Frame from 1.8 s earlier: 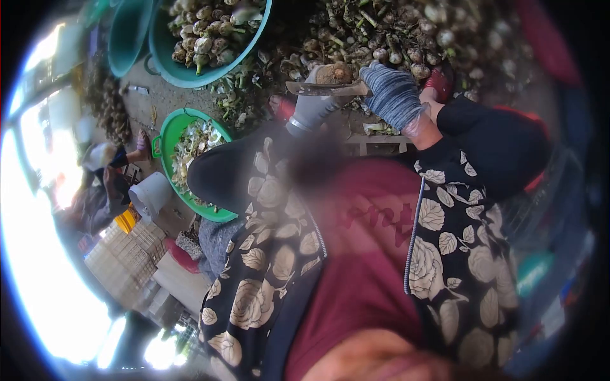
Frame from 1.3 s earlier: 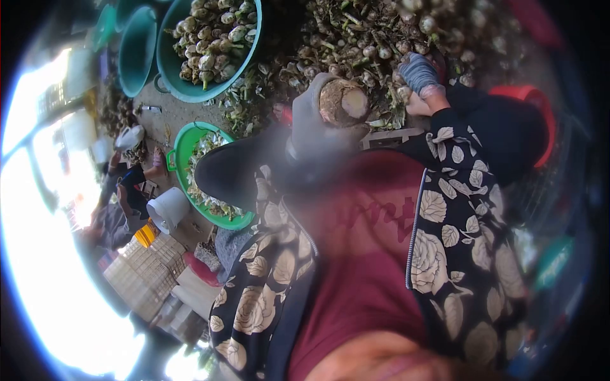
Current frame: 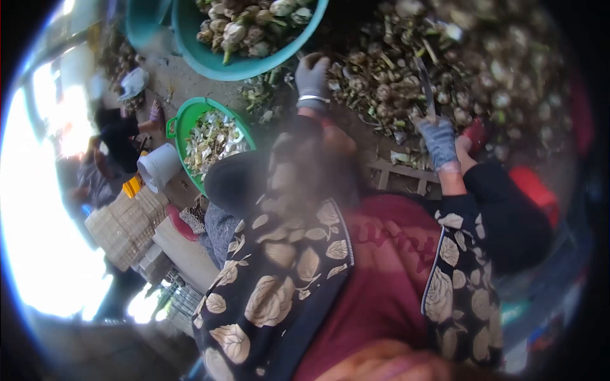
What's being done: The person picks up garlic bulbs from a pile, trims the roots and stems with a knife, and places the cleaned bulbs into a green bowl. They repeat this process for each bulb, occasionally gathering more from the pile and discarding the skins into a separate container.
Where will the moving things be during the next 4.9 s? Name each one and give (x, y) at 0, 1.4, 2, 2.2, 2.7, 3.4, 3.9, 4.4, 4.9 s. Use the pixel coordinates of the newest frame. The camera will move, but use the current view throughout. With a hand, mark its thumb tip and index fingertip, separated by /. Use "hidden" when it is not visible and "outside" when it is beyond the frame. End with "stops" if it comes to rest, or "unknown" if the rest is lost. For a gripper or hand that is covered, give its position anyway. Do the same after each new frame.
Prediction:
knife with wooden handle: (427, 90) (394, 150) (392, 143) (410, 133) (449, 109) (390, 142) (423, 132) (453, 124) (478, 116)
garlic bulb: hidden (409, 167) (357, 112) (341, 98) hidden hidden hidden hidden hidden
garlic bulb: hidden hidden hidden hidden hidden (402, 144) (403, 165) hidden hidden
left hand: (322, 57)/(319, 58) (423, 192)/(424, 168) (398, 185)/(405, 179) (359, 134)/(363, 127) (375, 100)/(352, 93) (415, 165)/(411, 140) (408, 174)/(412, 149) (341, 96)/(340, 84) (394, 97)/(385, 96)
right hand: (419, 119)/(421, 122) (427, 161)/(433, 147) (425, 155)/(430, 143) (441, 146)/(442, 134) (436, 134)/(439, 138) (421, 158)/(426, 141) (446, 135)/(452, 122) (447, 132)/(452, 127) (441, 125)/(440, 126)

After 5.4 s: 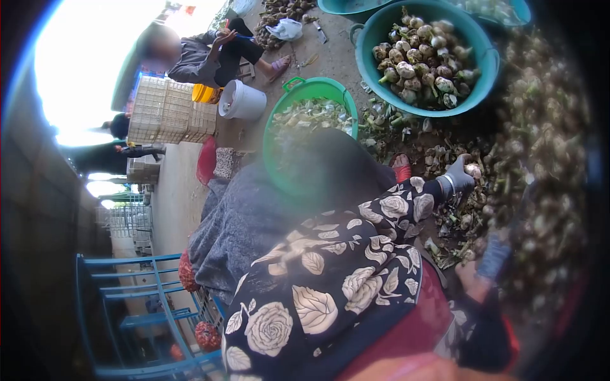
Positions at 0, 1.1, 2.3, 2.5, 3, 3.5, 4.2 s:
knife with wooden handle: hidden (458, 234) (510, 242) (516, 243) (492, 232) (464, 228) (498, 240)
garlic bulb: (472, 170) (470, 240) hidden hidden hidden hidden hidden
garlic bulb: hidden hidden hidden hidden (485, 202) (473, 230) hidden
left hand: (477, 183)/(473, 160) (458, 267)/(476, 239) (457, 141)/(471, 133) (475, 186)/(482, 182) (485, 219)/(487, 199) (469, 250)/(476, 235) (458, 239)/(469, 244)
right hand: (497, 229)/(495, 230) (466, 262)/(479, 250) (489, 252)/(493, 253) (497, 245)/(496, 249) (485, 243)/(487, 247) (472, 248)/(484, 240) (488, 247)/(495, 243)

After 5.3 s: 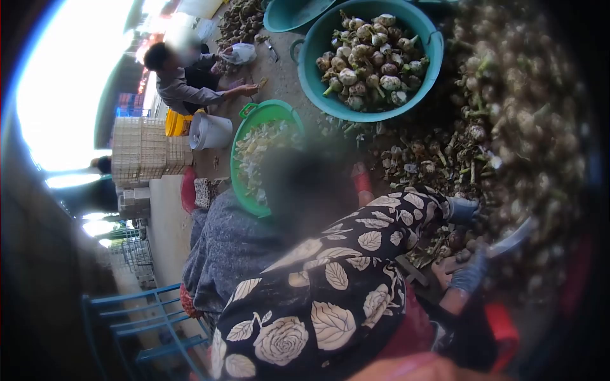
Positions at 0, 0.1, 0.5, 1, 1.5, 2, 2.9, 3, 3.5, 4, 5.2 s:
knife with wooden handle: (505, 244) (505, 241) (506, 231) hidden hidden hidden (457, 230) (437, 221) (452, 234) (401, 247) (409, 231)
left hand: (465, 222)/(470, 219) (465, 219)/(470, 214) (457, 201)/(458, 195) (428, 214)/(430, 207) (401, 231)/(404, 220) (412, 228)/(415, 208) (412, 254)/(421, 239) (411, 257)/(418, 239) (402, 263)/(418, 240) (401, 269)/(411, 258) (387, 268)/(395, 269)
right hand: (479, 238)/(476, 243) (478, 236)/(476, 242) (474, 236)/(474, 237) (465, 208)/(472, 206) (463, 199)/(470, 192) (463, 196)/(471, 190) (425, 248)/(433, 237) (419, 246)/(428, 235) (427, 256)/(435, 247) (417, 261)/(427, 251) (417, 253)/(429, 244)

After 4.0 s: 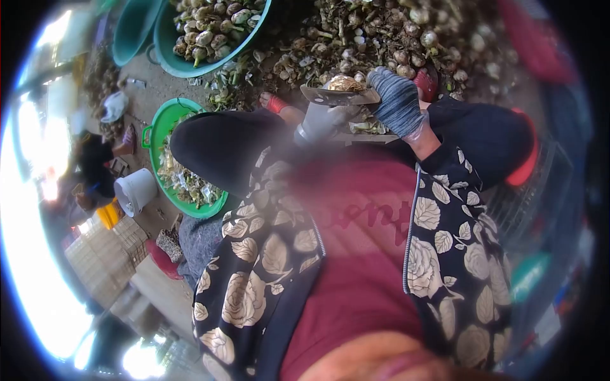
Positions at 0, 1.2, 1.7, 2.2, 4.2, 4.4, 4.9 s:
knife with wooden handle: (342, 96) (333, 72) (475, 56) (472, 77) (359, 55) (341, 83) (505, 102)
garlic bulb: hidden hidden hidden hidden (334, 91) (322, 82) hidden
left hand: (359, 109)/(360, 94) (349, 126)/(356, 120) (271, 50)/(269, 42) (359, 111)/(353, 96) (345, 93)/(342, 84) (329, 82)/(325, 77) (389, 83)/(380, 82)
right hand: (369, 96)/(368, 78) (359, 82)/(363, 69) (443, 55)/(444, 62) (428, 67)/(428, 75) (349, 88)/(354, 76) (361, 95)/(365, 91) (468, 79)/(463, 82)

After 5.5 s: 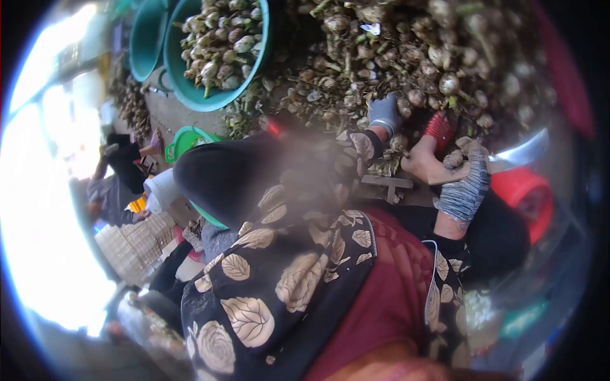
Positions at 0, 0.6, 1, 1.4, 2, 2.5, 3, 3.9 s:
knife with wooden handle: (510, 156) (364, 128) (341, 145) (334, 143) (325, 141) (445, 95) (404, 128) (325, 187)
garlic bulb: hidden (367, 126) (340, 141) (345, 177) (329, 148) hidden hidden hidden
left hand: (402, 115)/(391, 103) (367, 154)/(370, 112) (364, 170)/(354, 137) (357, 205)/(357, 164) (338, 183)/(344, 182) (334, 108)/(331, 94) (391, 104)/(382, 95) (334, 216)/(327, 161)
right hand: (472, 141)/(468, 142) (391, 148)/(400, 131) (377, 157)/(377, 136) (391, 138)/(396, 122) (363, 148)/(365, 135) (380, 102)/(387, 102) (342, 115)/(348, 109) (358, 193)/(364, 178)

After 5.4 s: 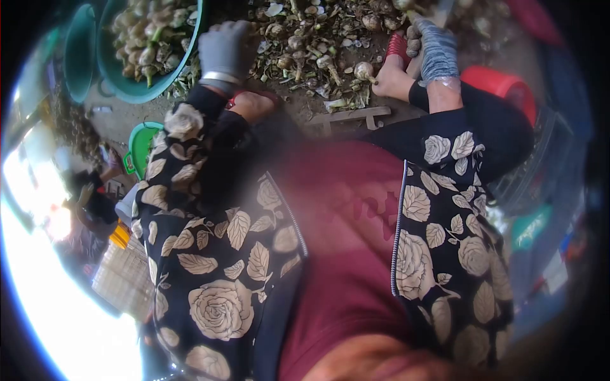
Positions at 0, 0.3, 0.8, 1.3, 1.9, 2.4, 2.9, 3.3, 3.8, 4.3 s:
knife with wooden handle: (442, 13) (424, 8) (328, 52) (291, 83) (326, 28) (335, 25) (340, 23) hidden hidden hidden
garlic bulb: (363, 70) (355, 77) (312, 66) (288, 87) (281, 85) (276, 84) hidden hidden hidden hidden
garlic bulb: hidden hidden hidden hidden hidden hidden hidden hidden (229, 27) (266, 14)
left hand: (265, 40)/(257, 32) (365, 83)/(344, 77) (323, 86)/(323, 58) (317, 105)/(309, 77) (299, 92)/(282, 65) (290, 81)/(281, 68) (248, 53)/(244, 53) (286, 66)/(280, 63) (232, 28)/(229, 27) (272, 21)/(275, 14)
right hand: (408, 16)/(411, 27) (384, 21)/(388, 31) (352, 71)/(358, 62) (322, 84)/(325, 71) (315, 69)/(312, 62) (318, 69)/(326, 66) (343, 40)/(350, 24) (297, 37)/(292, 26) (269, 44)/(265, 36) (295, 13)/(285, 14)

